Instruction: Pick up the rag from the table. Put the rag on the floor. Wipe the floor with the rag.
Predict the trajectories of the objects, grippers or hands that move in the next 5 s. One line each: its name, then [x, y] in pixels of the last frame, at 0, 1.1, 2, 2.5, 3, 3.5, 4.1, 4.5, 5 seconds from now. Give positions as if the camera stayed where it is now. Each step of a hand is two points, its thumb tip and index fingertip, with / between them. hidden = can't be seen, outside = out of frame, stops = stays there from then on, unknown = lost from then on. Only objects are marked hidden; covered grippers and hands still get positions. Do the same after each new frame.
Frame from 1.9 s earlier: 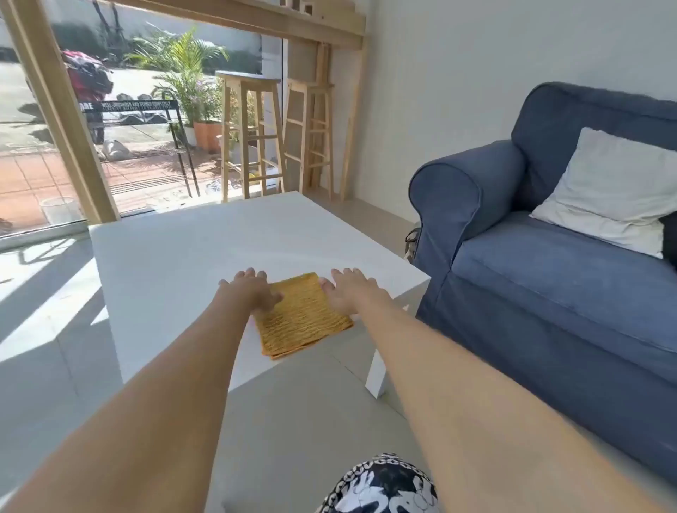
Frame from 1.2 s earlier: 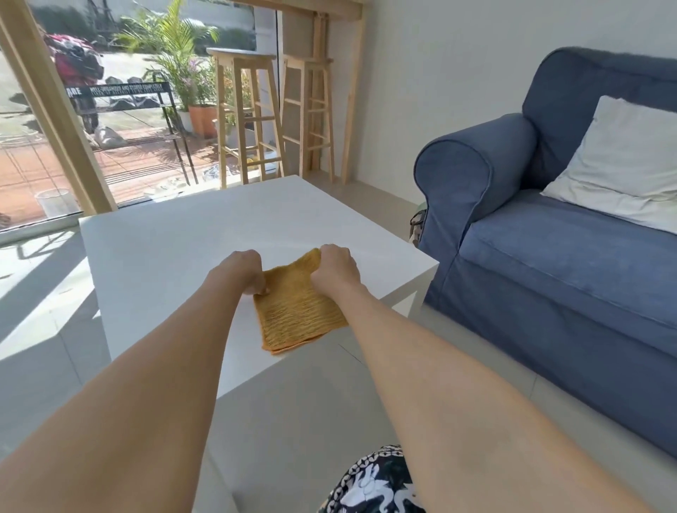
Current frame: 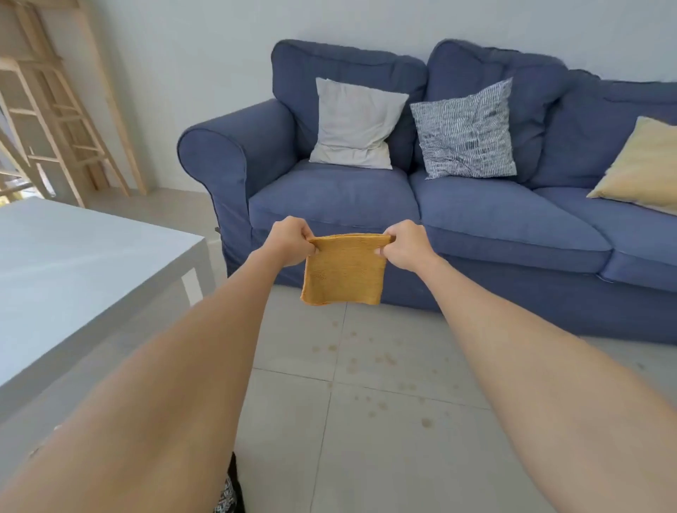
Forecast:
folded yellow rag: [345, 270] [372, 325] [369, 333] [373, 334] [373, 338] [352, 322] [334, 351] [359, 341] [313, 349]
left hand: [316, 251]/[313, 247] [354, 311]/[355, 311] [341, 313]/[340, 307] [313, 322]/[311, 313] [291, 340]/[286, 328] [289, 340]/[285, 326] [291, 353]/[282, 339] stops
right hand: [379, 253]/[390, 255] [390, 315]/[392, 317] [372, 320]/[376, 314] [359, 326]/[369, 315] [357, 334]/[362, 320] [337, 318]/[343, 307] [317, 349]/[321, 332] [342, 338]/[349, 324] [298, 347]/[301, 332]

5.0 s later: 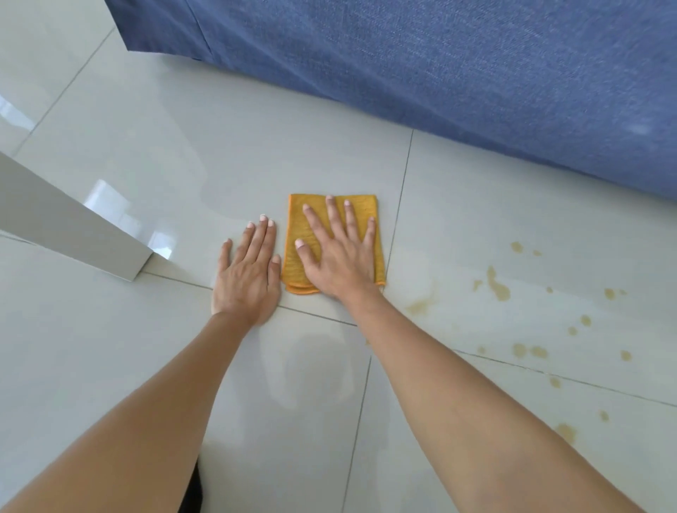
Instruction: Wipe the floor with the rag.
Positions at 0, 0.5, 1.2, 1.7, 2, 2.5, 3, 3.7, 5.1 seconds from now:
folded yellow rag: [333, 243] [410, 330] [370, 282] [418, 413] [482, 406] [430, 383] [576, 463] [526, 367] [603, 332]
left hand: [274, 257]/[269, 221] [307, 298]/[299, 259] [303, 295]/[300, 258] [342, 339]/[332, 296] [342, 337]/[332, 295] [351, 336]/[349, 291] [400, 318]/[386, 277] stops
right hand: [301, 241]/[309, 205] [376, 330]/[386, 287] [338, 282]/[349, 244] [381, 411]/[393, 363] [447, 399]/[460, 355] [397, 383]/[407, 338] [538, 448]/[556, 406] [492, 358]/[507, 322] [571, 322]/[585, 290]

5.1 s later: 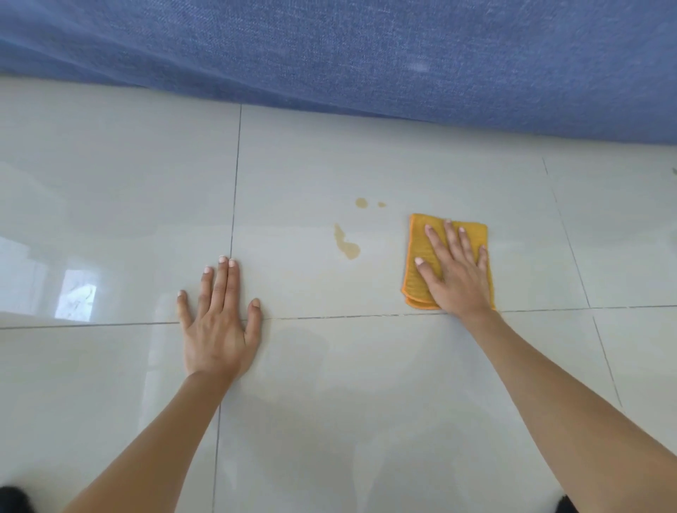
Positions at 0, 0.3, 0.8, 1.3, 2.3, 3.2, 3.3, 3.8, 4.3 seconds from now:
folded yellow rag: [449, 263] [441, 221] [354, 195] [356, 268] [345, 185] [262, 243] [295, 242] [444, 257] [408, 277]
left hand: [252, 301]/[229, 263] [251, 300]/[228, 264] [252, 301]/[229, 263] [250, 301]/[231, 263] [155, 292]/[134, 252] stops
right hand: [420, 262]/[431, 229] [414, 212]/[432, 190] [324, 193]/[338, 164] [324, 273]/[330, 233] [314, 180]/[331, 154] [229, 254]/[226, 214] [263, 251]/[261, 211] [416, 253]/[430, 223] [381, 263]/[405, 237]

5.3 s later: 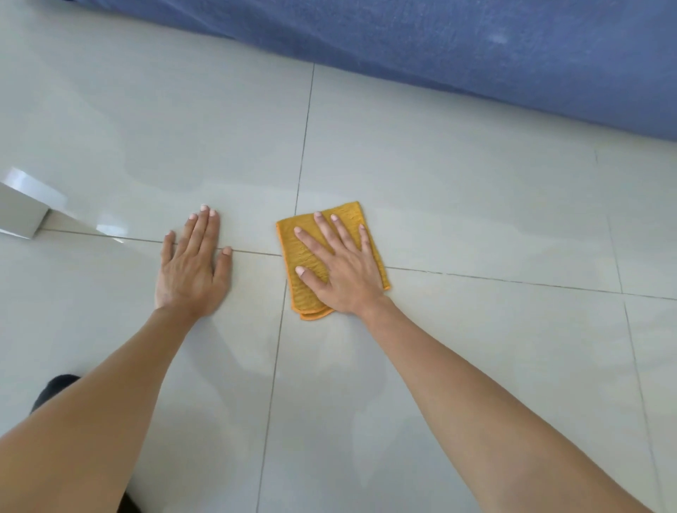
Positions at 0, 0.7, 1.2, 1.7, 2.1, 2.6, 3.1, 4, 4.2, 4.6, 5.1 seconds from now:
folded yellow rag: [332, 259] [505, 292] [374, 270] [298, 299] [429, 308] [509, 332] [390, 333] [403, 359] [439, 358] [369, 339] [250, 316]
left hand: [223, 250]/[211, 214] [224, 249]/[208, 212] [223, 249]/[208, 212] [226, 252]/[210, 215] [234, 289]/[213, 248] [235, 288]/[212, 246] [233, 287]/[212, 246] [228, 286]/[212, 246] [227, 285]/[210, 246] [227, 286]/[210, 247] [189, 303]/[188, 265]
right hand: [302, 269]/[301, 229] [484, 276]/[508, 258] [347, 254]/[376, 230] [267, 312]/[266, 268] [399, 310]/[407, 273] [483, 316]/[508, 294] [362, 315]/[391, 288] [370, 369]/[373, 323] [408, 348]/[431, 315] [340, 324]/[371, 295] [211, 318]/[231, 275]

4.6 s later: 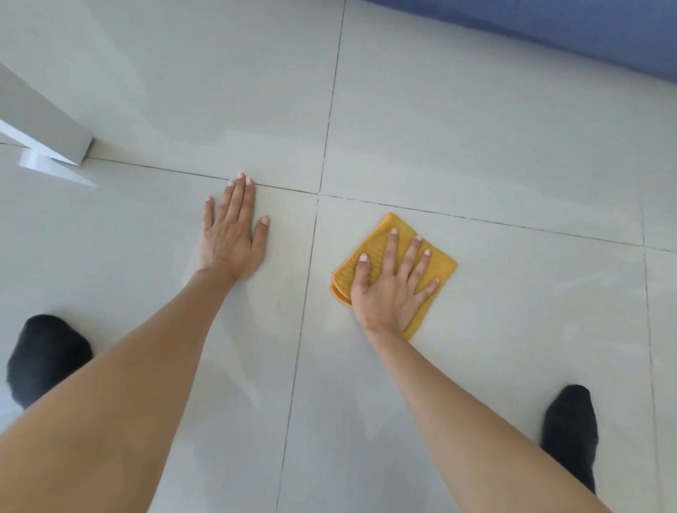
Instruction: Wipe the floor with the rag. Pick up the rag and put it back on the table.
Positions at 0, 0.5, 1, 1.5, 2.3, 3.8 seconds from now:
folded yellow rag: [394, 275] [283, 248] [277, 250] [282, 254] outside hidden
left hand: [261, 220]/[245, 182] [228, 232]/[224, 199] [246, 211]/[233, 181] [241, 204]/[251, 194] unknown
right hand: [367, 259]/[397, 235] [247, 247]/[265, 209] [309, 224]/[316, 191] [330, 215]/[321, 203] outside unknown

